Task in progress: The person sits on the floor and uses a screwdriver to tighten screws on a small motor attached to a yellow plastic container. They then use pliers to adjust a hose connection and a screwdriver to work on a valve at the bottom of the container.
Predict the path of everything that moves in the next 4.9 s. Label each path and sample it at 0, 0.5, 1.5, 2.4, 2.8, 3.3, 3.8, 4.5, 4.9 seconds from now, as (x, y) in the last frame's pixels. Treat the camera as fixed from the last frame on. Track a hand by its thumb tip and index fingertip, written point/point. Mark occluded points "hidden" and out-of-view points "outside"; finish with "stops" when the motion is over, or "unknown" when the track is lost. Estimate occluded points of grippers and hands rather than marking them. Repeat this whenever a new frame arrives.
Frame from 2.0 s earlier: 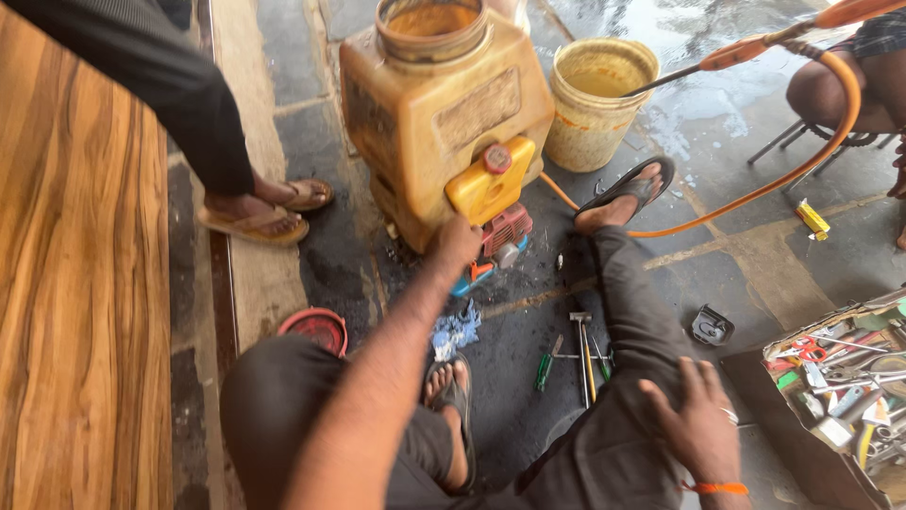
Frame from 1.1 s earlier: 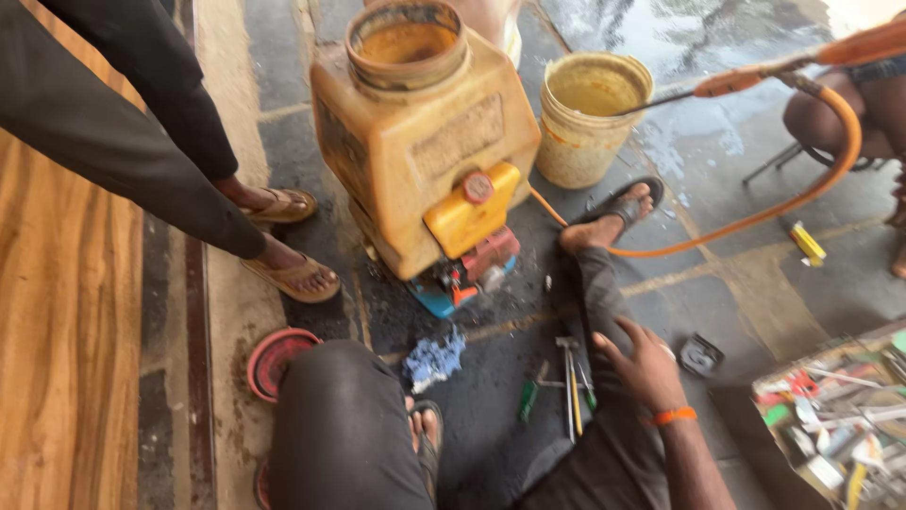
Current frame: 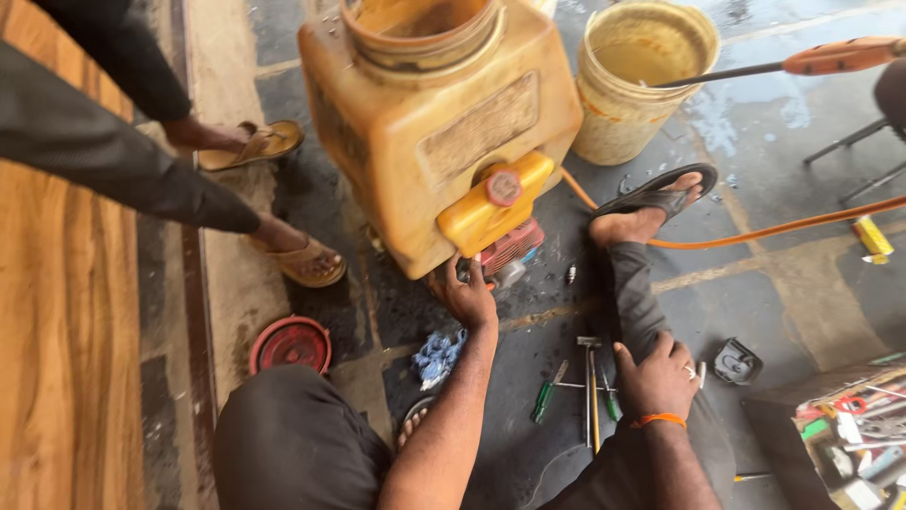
left hand: (475, 253)/(458, 250) (471, 247)/(451, 239) (474, 249)/(453, 245) (415, 289)/(399, 272) (160, 395)/(182, 389) (167, 398)/(191, 395) (167, 398)/(189, 398) (184, 389)/(203, 390) (233, 378)/(224, 368)
right hand: (617, 344)/(663, 333) (613, 345)/(659, 334) (613, 342)/(658, 330) (505, 283)/(505, 259) (476, 258)/(469, 240) (467, 261)/(465, 238) (467, 265)/(467, 242) (475, 262)/(475, 244) (505, 372)/(502, 358)

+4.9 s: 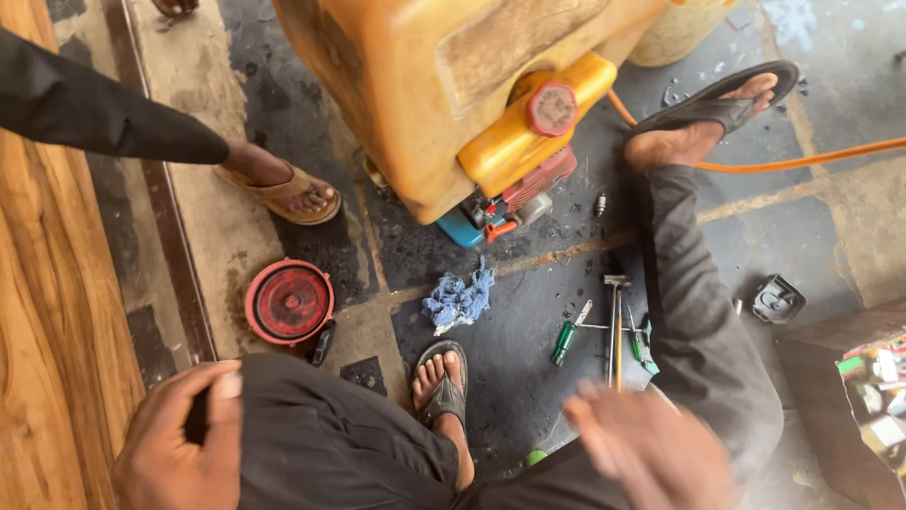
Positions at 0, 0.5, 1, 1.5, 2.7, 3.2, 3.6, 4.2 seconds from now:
blue rag: (459, 297) (472, 298) (498, 246) (526, 214) (524, 216) (528, 212) (530, 210) (534, 219)
left hand: (237, 377)/(227, 362) (499, 321)/(475, 308) (486, 240)/(490, 252) (502, 193)/(495, 195) (501, 192)/(496, 185) (505, 183)/(496, 182) (509, 189)/(499, 182) (511, 185)/(503, 193)
right hand: (562, 375)/(558, 357) (632, 375)/(635, 325) (581, 333)/(587, 305) (558, 343)/(565, 314) (557, 346)/(562, 319) stops

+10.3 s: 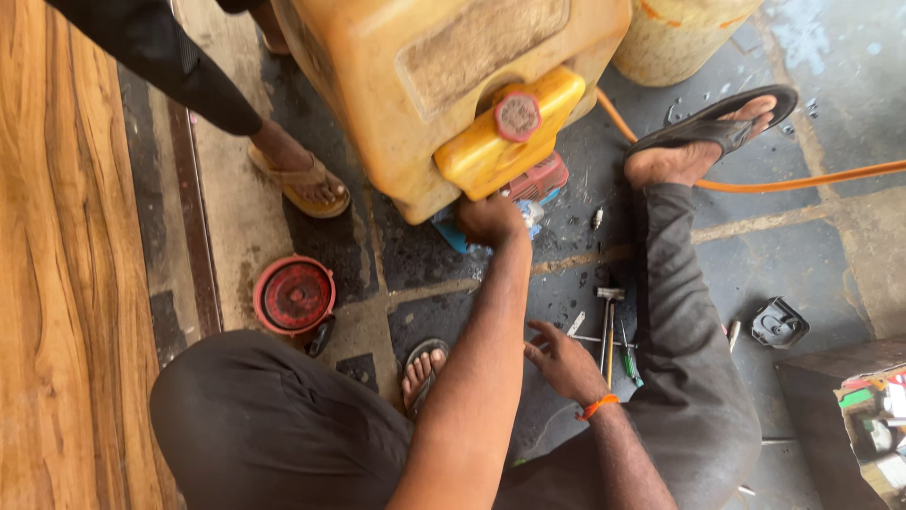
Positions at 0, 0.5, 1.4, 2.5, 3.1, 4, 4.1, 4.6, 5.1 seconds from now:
blue rag: (528, 217) (493, 229) (488, 362) (475, 340) (449, 304) stops
metal T-shaped wrench: (606, 337) (606, 337) (595, 328) (522, 283) (528, 193) (501, 217) (502, 224) (508, 255) (521, 214)
left hand: (486, 184)/(486, 190) (456, 209)/(458, 211) (496, 314)/(482, 318) (470, 296)/(456, 284) (475, 192)/(477, 188) (477, 191)/(481, 193) (482, 190)/(479, 191) (469, 185)/(468, 182) (477, 191)/(472, 193)
right hand: (523, 345)/(532, 319) (522, 342)/(535, 320) (585, 357)/(590, 356) (545, 317)/(550, 312) (549, 198)/(558, 203) (504, 270)/(507, 262) (492, 274)/(500, 268) (509, 268)/(510, 252) (549, 245)/(550, 237)

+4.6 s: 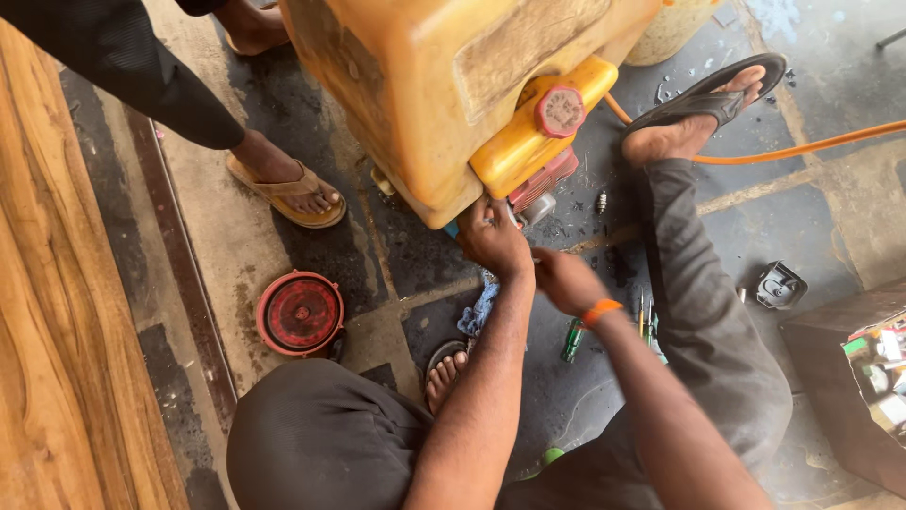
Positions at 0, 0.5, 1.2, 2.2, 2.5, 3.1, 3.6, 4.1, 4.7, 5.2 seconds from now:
metal T-shaped wrench: (534, 258) (556, 217) (507, 219) (545, 224) (557, 226) (535, 227) (519, 228) (518, 230) (526, 237) (526, 232)
right hand: (533, 270)/(530, 252) (587, 247)/(585, 238) (529, 277)/(533, 253) (510, 301)/(510, 281) (586, 262)/(584, 246) (501, 290)/(501, 285) (531, 276)/(529, 255) (533, 291)/(530, 278) (544, 279)/(542, 260) (547, 275)/(541, 259)

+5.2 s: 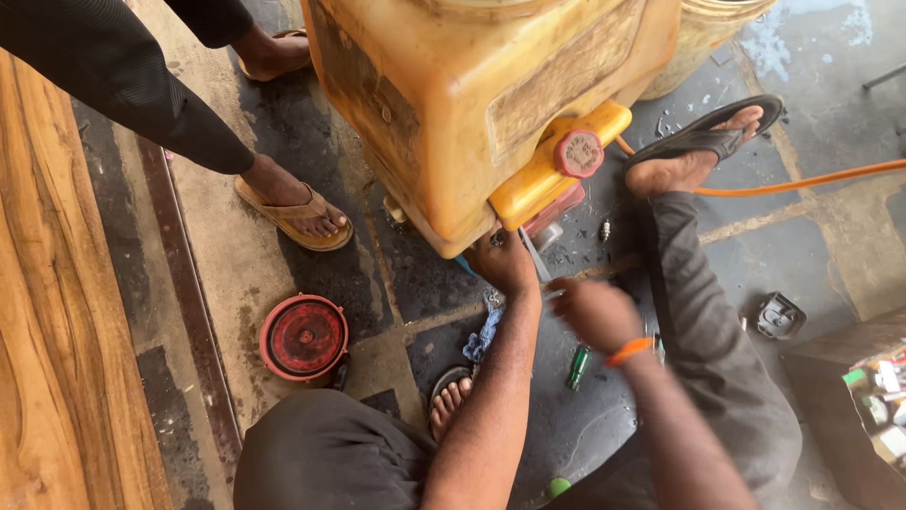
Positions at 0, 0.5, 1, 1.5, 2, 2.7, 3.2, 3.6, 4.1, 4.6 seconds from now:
metal T-shaped wrench: (535, 256) (522, 242) (534, 258) (552, 250) (573, 241) (532, 261) (519, 246) (558, 228) (554, 232) (553, 245)
left hand: (505, 214)/(493, 217) (500, 217)/(497, 218) (510, 215)/(498, 216) (497, 217)/(494, 219) (507, 217)/(495, 218) (506, 218)/(489, 217) (495, 217)/(493, 226) (505, 219)/(495, 222) (511, 225)/(459, 223) (536, 232)/(486, 221)
right hand: (556, 301)/(549, 284) (538, 303)/(537, 289) (553, 312)/(548, 298) (526, 319)/(526, 305) (611, 279)/(604, 268) (524, 280)/(538, 280) (529, 288)/(534, 271) (572, 231)/(582, 236) (568, 236)/(583, 242) (563, 253)/(584, 269)

